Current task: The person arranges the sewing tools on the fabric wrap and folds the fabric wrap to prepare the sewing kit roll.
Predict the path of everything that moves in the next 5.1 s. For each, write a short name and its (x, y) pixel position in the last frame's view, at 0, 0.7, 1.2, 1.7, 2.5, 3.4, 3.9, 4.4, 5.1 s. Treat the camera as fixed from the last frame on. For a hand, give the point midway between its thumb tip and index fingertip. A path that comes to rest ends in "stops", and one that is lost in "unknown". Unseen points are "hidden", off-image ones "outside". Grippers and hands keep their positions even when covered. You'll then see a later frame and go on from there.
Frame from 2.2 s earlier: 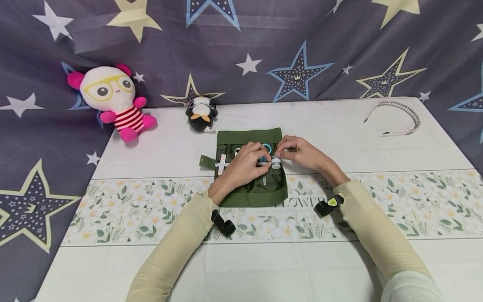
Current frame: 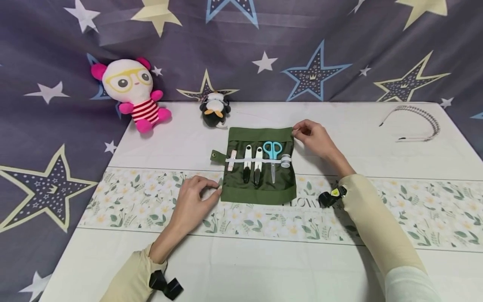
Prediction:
green fabric sewing kit wrap with tools: (259, 165) (259, 165) (259, 165) (260, 165) (270, 163) (280, 158) stops
left hand: (215, 189) (219, 198) (219, 198) (216, 194) (217, 162) (232, 135) (237, 130) (234, 132) (242, 176)
right hand: (288, 132) (286, 128) (284, 128) (292, 132) (316, 150) (320, 180) (318, 187) stops

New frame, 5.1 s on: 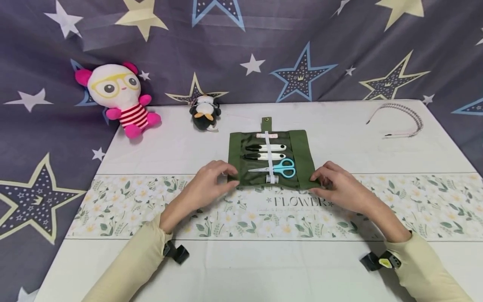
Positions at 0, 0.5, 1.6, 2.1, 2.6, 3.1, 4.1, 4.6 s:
left hand: (234, 178) (228, 188) (225, 179) (225, 170) (227, 163) (227, 164) (233, 173) (230, 171)
right hand: (306, 186) (305, 187) (307, 177) (304, 168) (304, 162) (303, 161) (301, 163) (302, 170)

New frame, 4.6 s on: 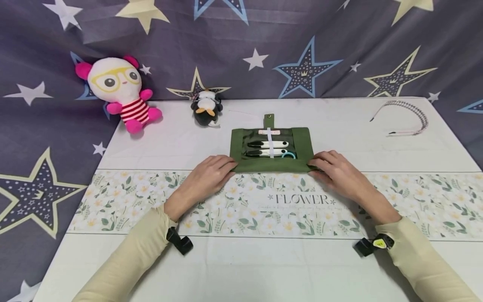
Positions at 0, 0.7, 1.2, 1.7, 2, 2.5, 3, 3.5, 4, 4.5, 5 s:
left hand: (231, 168) (229, 165) (229, 155) (231, 159) (230, 155) (231, 150) (231, 147) stops
right hand: (304, 168) (308, 167) (304, 154) (304, 152) (305, 149) (305, 146) (303, 145) (303, 145) (303, 145) (286, 132) (271, 125)

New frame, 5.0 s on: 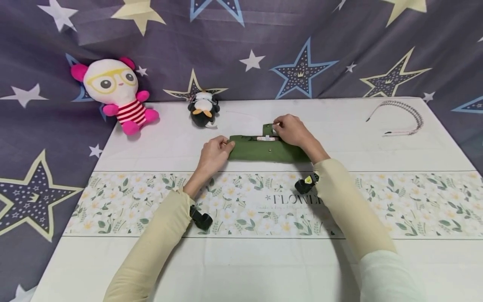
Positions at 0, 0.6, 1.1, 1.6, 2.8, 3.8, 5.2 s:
right hand: (268, 125) (265, 123) (263, 124) (264, 127) (264, 146) (264, 158) (265, 158)

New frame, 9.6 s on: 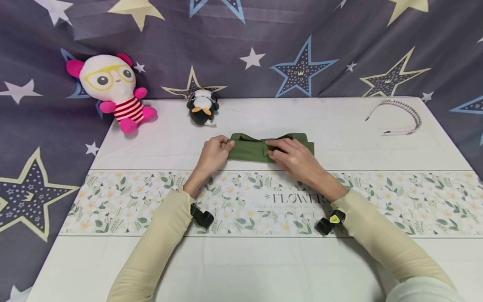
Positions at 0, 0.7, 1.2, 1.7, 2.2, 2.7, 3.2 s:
left hand: (229, 145) (229, 145) (229, 144) (226, 139) (225, 143) (223, 138) (223, 136)
right hand: (267, 157) (264, 156) (263, 154) (280, 145) (301, 146) (306, 140) (305, 142)

